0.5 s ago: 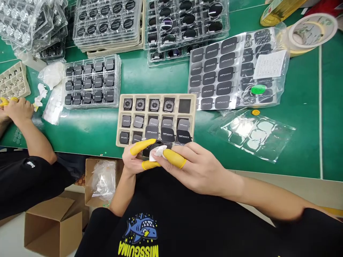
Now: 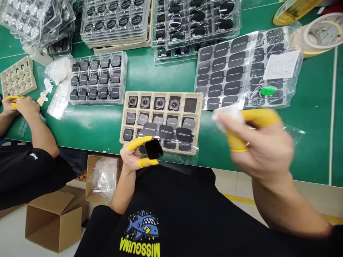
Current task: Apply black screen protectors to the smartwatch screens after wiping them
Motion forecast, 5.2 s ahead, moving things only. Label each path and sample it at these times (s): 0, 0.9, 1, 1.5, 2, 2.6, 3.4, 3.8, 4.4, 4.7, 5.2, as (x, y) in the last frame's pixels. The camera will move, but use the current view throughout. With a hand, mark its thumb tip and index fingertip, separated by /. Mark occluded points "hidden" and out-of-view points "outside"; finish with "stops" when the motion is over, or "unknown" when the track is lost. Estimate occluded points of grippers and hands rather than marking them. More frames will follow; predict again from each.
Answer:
black square smartwatch: (154, 149) (163, 154) (161, 154) (162, 159) (164, 161) (168, 163) stops
white wiping cloth: (228, 117) (286, 125) stops
clear strip of black screen protectors: (167, 134) (177, 139) (175, 141) (178, 140) (178, 133) (177, 146) (180, 143) (174, 131) (179, 141) (179, 143) (180, 133)
left hand: (161, 167)/(150, 140) (170, 172)/(159, 144) (168, 171)/(157, 144) (166, 178)/(159, 147) (168, 178)/(162, 150) (172, 178)/(171, 152) (174, 174)/(175, 151) (172, 171)/(171, 151) (171, 173)/(169, 153) (172, 172)/(173, 152) (172, 170)/(171, 151)
right hand: (225, 129)/(210, 117) (188, 154)/(191, 122) (183, 153)/(186, 122) (181, 151)/(182, 132) (181, 149)/(180, 135) (176, 148)/(170, 145) (180, 137)/(174, 140) (171, 138)/(168, 129) (172, 140)/(169, 136) (175, 140)/(170, 139) (176, 135)/(173, 139)

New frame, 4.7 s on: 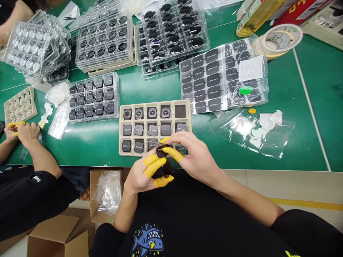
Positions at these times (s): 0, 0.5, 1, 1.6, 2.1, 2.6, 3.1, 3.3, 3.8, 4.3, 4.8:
black square smartwatch: (167, 169) (167, 169) (168, 168) (163, 167) (156, 157) (157, 160) (157, 160) (157, 160) (156, 160) (156, 160) (154, 158)
clear strip of black screen protectors: (174, 149) (173, 139) (166, 141) (164, 142) (164, 147) (161, 145) (166, 147) (167, 147) (167, 147) (167, 148) (162, 147)
black screen protector: (162, 151) (163, 150) (162, 152) (173, 150) (163, 156) (159, 159) (158, 160) (158, 160) (157, 160) (157, 160) (154, 158)
left hand: (172, 179)/(169, 159) (173, 177)/(167, 158) (174, 180)/(165, 157) (169, 177)/(159, 156) (158, 176)/(151, 148) (156, 179)/(150, 149) (158, 179)/(150, 150) (156, 178)/(150, 150) (155, 178)/(149, 151) stops
right hand: (170, 146)/(165, 147) (170, 142)/(167, 146) (166, 150)/(163, 153) (175, 148)/(181, 149) (159, 152)/(167, 154) (154, 157)/(160, 156) (155, 155)/(159, 157) (155, 155)/(159, 156) (156, 154)/(159, 156) (154, 157)/(158, 156) (152, 163)/(155, 149)

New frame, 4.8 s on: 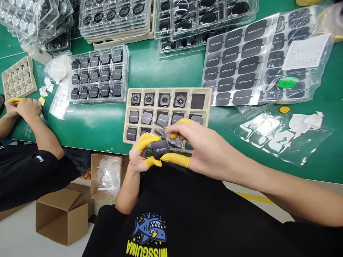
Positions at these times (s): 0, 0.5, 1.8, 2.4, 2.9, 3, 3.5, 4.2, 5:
black square smartwatch: (160, 148) (162, 151) hidden (196, 102) stops
black square smartwatch: (181, 101) (181, 101) (178, 99) (156, 125) (152, 134) (156, 136) (159, 144) (161, 152) (145, 149)
clear strip of black screen protectors: (174, 139) (171, 169) (122, 116) (136, 112) (144, 117) (145, 118) (150, 122) (158, 118) (163, 115)
black screen protector: (160, 148) (162, 151) hidden (196, 102) stops
left hand: (161, 168)/(157, 139) (161, 166)/(158, 140) (129, 138)/(129, 136) (157, 140)/(148, 123) (153, 144)/(150, 130) (163, 150)/(153, 131) (172, 161)/(160, 134) (172, 169)/(163, 139) (155, 158)/(141, 137)
right hand: (161, 155)/(166, 141) (160, 143)/(166, 147) (175, 104)/(179, 100) (141, 132)/(155, 122) (156, 140)/(156, 129) (159, 139)/(158, 130) (167, 148)/(163, 138) (163, 149)/(165, 149) (274, 122)/(275, 127)

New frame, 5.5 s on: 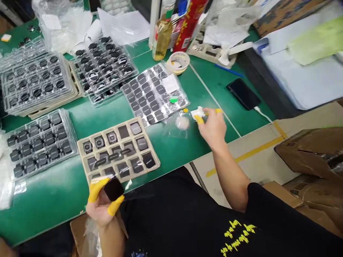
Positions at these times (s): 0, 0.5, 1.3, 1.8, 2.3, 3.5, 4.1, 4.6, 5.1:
black square smartwatch: (114, 189) (120, 178) (122, 181) (119, 181) (113, 186) (111, 186) (109, 194) (111, 193) (110, 191)
white wiping cloth: (198, 114) (158, 144) (109, 195) (104, 192) (101, 182) (92, 198) (107, 195) (114, 198) (101, 210)
clear strip of black screen protectors: (114, 158) (116, 156) (120, 164) (117, 165) (111, 168) (107, 168) (110, 173) (112, 175) (112, 176)
left hand: (125, 190)/(106, 180) (128, 189)/(115, 170) (130, 196)/(119, 173) (128, 195)/(116, 175) (122, 202)/(109, 177) (117, 198)/(108, 175) (118, 213)/(105, 183) (118, 211)/(106, 182) (117, 207)/(107, 183)
right hand: (197, 119)/(201, 112) (165, 145)/(158, 141) (126, 190)/(114, 194) (125, 187)/(110, 196) (129, 172)/(100, 180) (113, 186)/(102, 191) (126, 181)/(110, 192) (124, 189)/(120, 196) (120, 201)/(104, 206)

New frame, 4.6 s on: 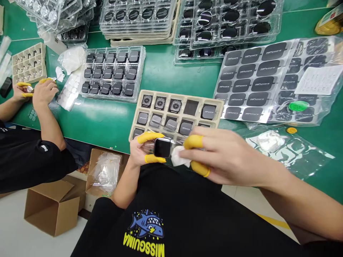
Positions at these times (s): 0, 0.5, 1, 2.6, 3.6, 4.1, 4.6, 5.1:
black square smartwatch: (162, 148) (162, 146) (155, 147) (158, 148) (177, 164) (161, 171) (172, 169) (173, 171)
white wiping cloth: (181, 156) (163, 157) (184, 149) (169, 134) (274, 145) outside stops
clear strip of black screen protectors: (173, 134) (173, 135) (170, 125) (161, 124) (184, 133) (181, 147) (185, 153) (184, 159)
left hand: (164, 167)/(160, 137) (165, 164)/(161, 138) (159, 167)/(154, 136) (163, 167)/(155, 137) (180, 184)/(178, 152) (164, 195)/(168, 158) (177, 186)/(175, 157) (178, 186)/(177, 160)
right hand: (187, 155)/(177, 157) (173, 161)/(162, 155) (196, 150)/(181, 148) (177, 140)/(167, 140) (272, 143)/(271, 126) (200, 165)/(190, 150) (199, 151)/(197, 138) (194, 151)/(196, 152)

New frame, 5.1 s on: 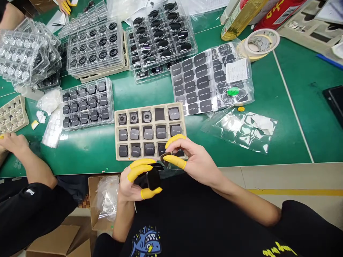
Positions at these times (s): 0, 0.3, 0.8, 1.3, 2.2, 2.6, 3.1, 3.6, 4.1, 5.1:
black square smartwatch: (153, 178) (153, 176) (150, 174) (152, 174) (151, 175) (150, 172) (149, 170) (151, 174) stops
clear strip of black screen protectors: (159, 164) (159, 163) (155, 163) (155, 160) (153, 161) (153, 158) (151, 157) (154, 159) stops
left hand: (163, 191)/(153, 168) (164, 186)/(153, 166) (158, 181)/(147, 164) (159, 179)/(149, 163) (157, 180)/(147, 163) (156, 179)/(146, 163) (156, 176)/(144, 160) (160, 180)/(147, 162) (160, 180)/(147, 163) (158, 181)/(147, 164)
right hand: (162, 156)/(167, 155) (166, 152)/(165, 152) (160, 162)/(163, 156) (159, 157)/(164, 155) (159, 158)/(153, 151) (159, 154)/(153, 150) (162, 147)/(163, 133) (161, 154)/(157, 143) (161, 155)/(161, 141) (163, 159)/(167, 146)

